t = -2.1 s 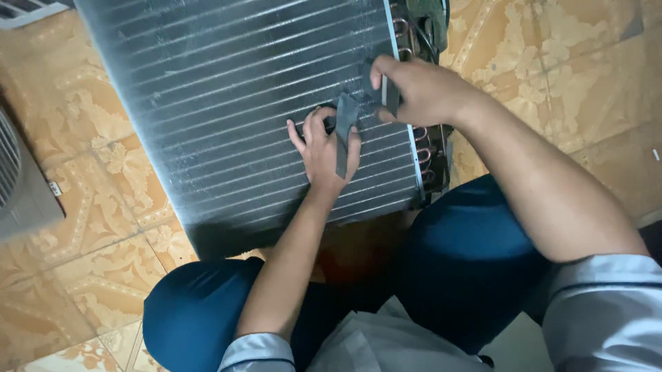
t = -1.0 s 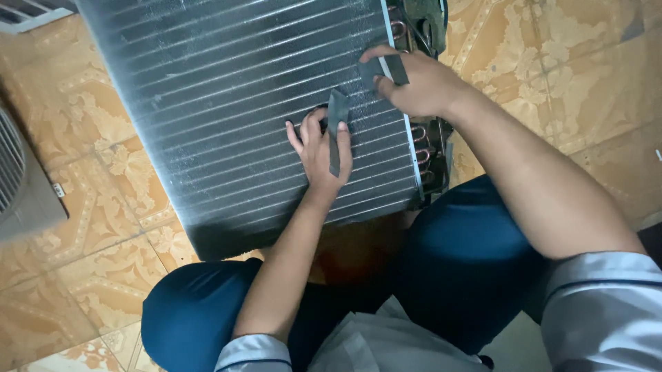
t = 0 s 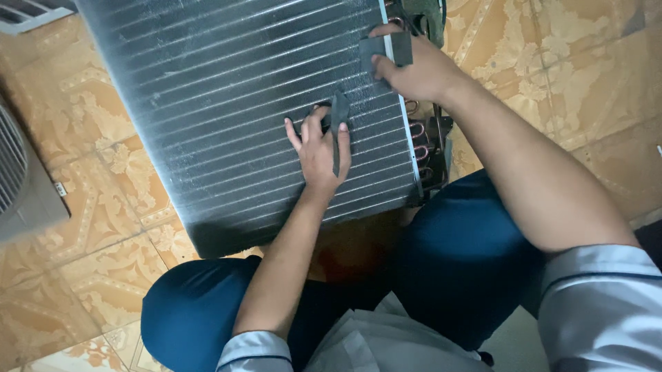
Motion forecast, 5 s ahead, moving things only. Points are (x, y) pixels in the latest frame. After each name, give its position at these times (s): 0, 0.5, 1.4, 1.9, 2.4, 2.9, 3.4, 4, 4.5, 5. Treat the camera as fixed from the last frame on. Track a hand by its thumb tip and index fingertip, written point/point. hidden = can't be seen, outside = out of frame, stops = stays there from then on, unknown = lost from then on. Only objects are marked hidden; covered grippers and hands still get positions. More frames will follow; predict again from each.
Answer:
plain gray metal scraper plate: (337, 126) (342, 125) (320, 73) (314, 72) (319, 59) (321, 70) (315, 66) (323, 56) (324, 58) (331, 62)
gray metal scraper plate with white tape band: (388, 49) (387, 50) (399, 34) (401, 47) (399, 47) (406, 35) (398, 48) stops
left hand: (342, 126)/(337, 124) (346, 127)/(341, 127) (324, 75)/(320, 37) (316, 60)/(319, 41) (322, 45)/(330, 42) (335, 70)/(326, 46) (328, 62)/(316, 36) (333, 56)/(328, 25) (336, 55)/(329, 25) (341, 63)/(333, 29)
right hand: (382, 61)/(373, 37) (385, 59)/(374, 34) (381, 43)/outside (376, 45)/(384, 13) (374, 44)/(389, 10) (376, 33)/(391, 1) (370, 42)/(382, 11) (373, 41)/(374, 13) (372, 33)/(375, 5) (371, 38)/(371, 12)

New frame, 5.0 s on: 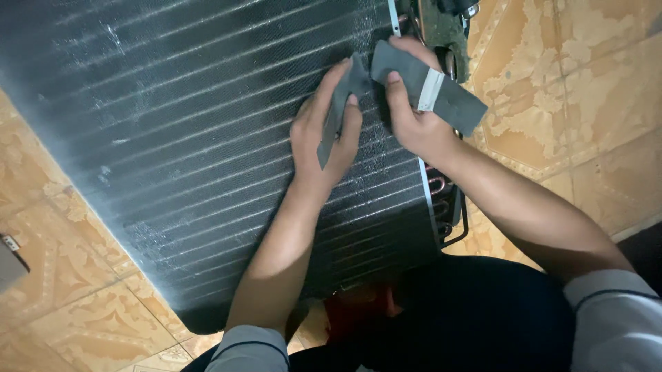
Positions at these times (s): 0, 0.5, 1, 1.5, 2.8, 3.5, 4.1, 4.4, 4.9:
gray metal scraper plate with white tape band: (429, 89) (424, 88) (423, 90) (424, 90) (417, 90) (412, 96) stops
left hand: (351, 104)/(342, 66) (348, 101)/(344, 65) (351, 102)/(344, 67) (346, 99)/(335, 65) (349, 103)/(338, 68) (337, 105)/(329, 70) (339, 107)/(329, 74) (342, 110)/(332, 75) (337, 101)/(332, 68)
right hand: (393, 75)/(395, 43) (389, 77)/(392, 42) (386, 79)/(391, 45) (387, 77)/(392, 41) (383, 77)/(385, 43) (375, 85)/(377, 49) (372, 87)/(376, 51) (373, 89)/(377, 51) (370, 84)/(381, 57)

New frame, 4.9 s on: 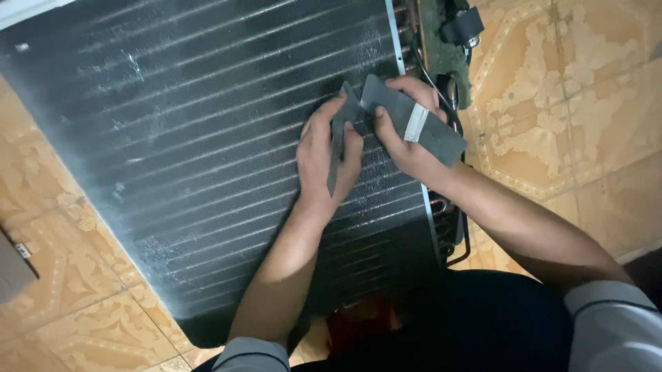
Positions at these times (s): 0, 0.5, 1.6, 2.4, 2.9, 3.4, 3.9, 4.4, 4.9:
plain gray metal scraper plate: (339, 134) (338, 134) (334, 136) (339, 136) (338, 134) (322, 132) (329, 139) (326, 144) (244, 231)
gray metal scraper plate with white tape band: (416, 123) (416, 122) (422, 123) (412, 125) (412, 125) (418, 116) (411, 125) (414, 130) (438, 133)
left hand: (345, 123)/(341, 93) (346, 122)/(343, 90) (344, 121)/(339, 91) (342, 122)/(343, 92) (347, 122)/(343, 91) (335, 120)/(321, 94) (341, 131)/(331, 107) (341, 142)/(331, 119) (250, 217)/(276, 197)
right hand: (376, 106)/(387, 82) (377, 108)/(391, 83) (382, 101)/(392, 83) (375, 110)/(382, 87) (373, 109)/(377, 89) (384, 104)/(392, 79) (378, 115)/(381, 89) (385, 122)/(397, 92) (453, 94)/(414, 135)

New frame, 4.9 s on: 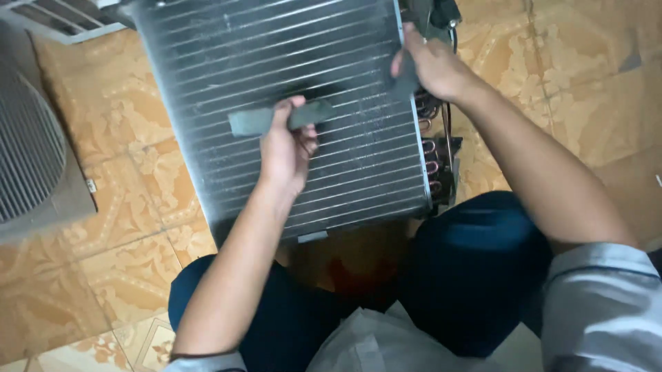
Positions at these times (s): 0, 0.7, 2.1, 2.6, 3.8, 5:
plain gray metal scraper plate: (279, 118) (312, 112) (327, 117) (343, 115) (345, 115) (330, 118)
gray metal scraper plate with white tape band: (409, 64) (441, 71) (393, 101) (392, 94) stops
left hand: (285, 105)/(303, 97) (325, 122)/(333, 103) (333, 113)/(336, 100) (339, 119)/(349, 99) (342, 122)/(351, 104) (327, 121)/(339, 109)
right hand: (411, 26)/(396, 76) (425, 71)/(436, 78) (392, 107)/(387, 92) (398, 102)/(391, 81) (390, 107)/(387, 88) (394, 104)/(381, 87)

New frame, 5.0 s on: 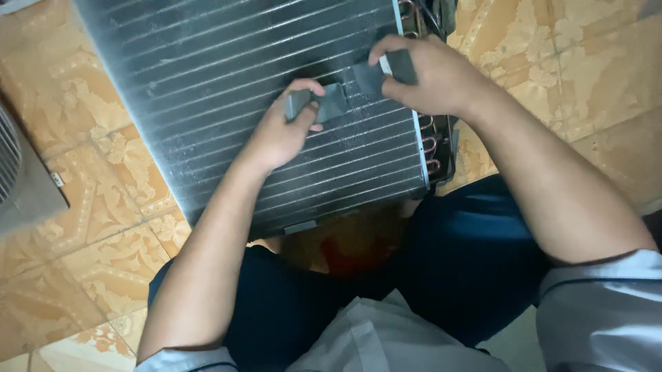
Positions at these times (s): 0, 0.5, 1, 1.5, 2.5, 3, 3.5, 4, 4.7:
plain gray metal scraper plate: (316, 104) (319, 104) (328, 106) (301, 89) (334, 146) (327, 143) stops
gray metal scraper plate with white tape band: (385, 70) (376, 84) (376, 82) (361, 57) (309, 108) stops
left hand: (312, 109)/(324, 94) (315, 110)/(330, 97) (327, 116)/(339, 95) (298, 88)/(279, 76) (332, 135)/(327, 128) (319, 147)/(295, 111) (118, 359)/(101, 353) (204, 338)/(202, 332) (238, 321)/(242, 318)
right hand: (391, 85)/(375, 64) (384, 100)/(369, 79) (385, 95)/(365, 76) (380, 59)/(375, 26) (654, 46)/outside (573, 172)/(575, 156) (357, 256)/(353, 241) (356, 232)/(350, 218) (363, 217)/(353, 208)

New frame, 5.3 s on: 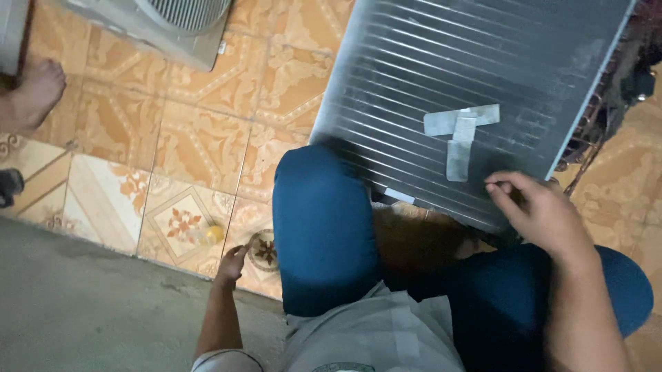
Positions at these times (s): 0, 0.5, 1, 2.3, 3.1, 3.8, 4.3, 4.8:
clear plastic drink cup with straw: (208, 236) (208, 236) (208, 236) (452, 267) (471, 324) (473, 323) (471, 314) (463, 306)
left hand: (244, 245)/(243, 249) (209, 243)/(196, 266) (208, 241)/(180, 256) (469, 316)/(455, 309) outside outside/(500, 370) outside/(488, 354) outside/(476, 340)
right hand: (496, 193)/(491, 183) (495, 187)/(495, 178) (502, 179)/(499, 169) (501, 185)/(500, 173) (494, 186)/(493, 174) (491, 186)/(490, 174) (489, 190)/(489, 177) (488, 192)/(488, 180)

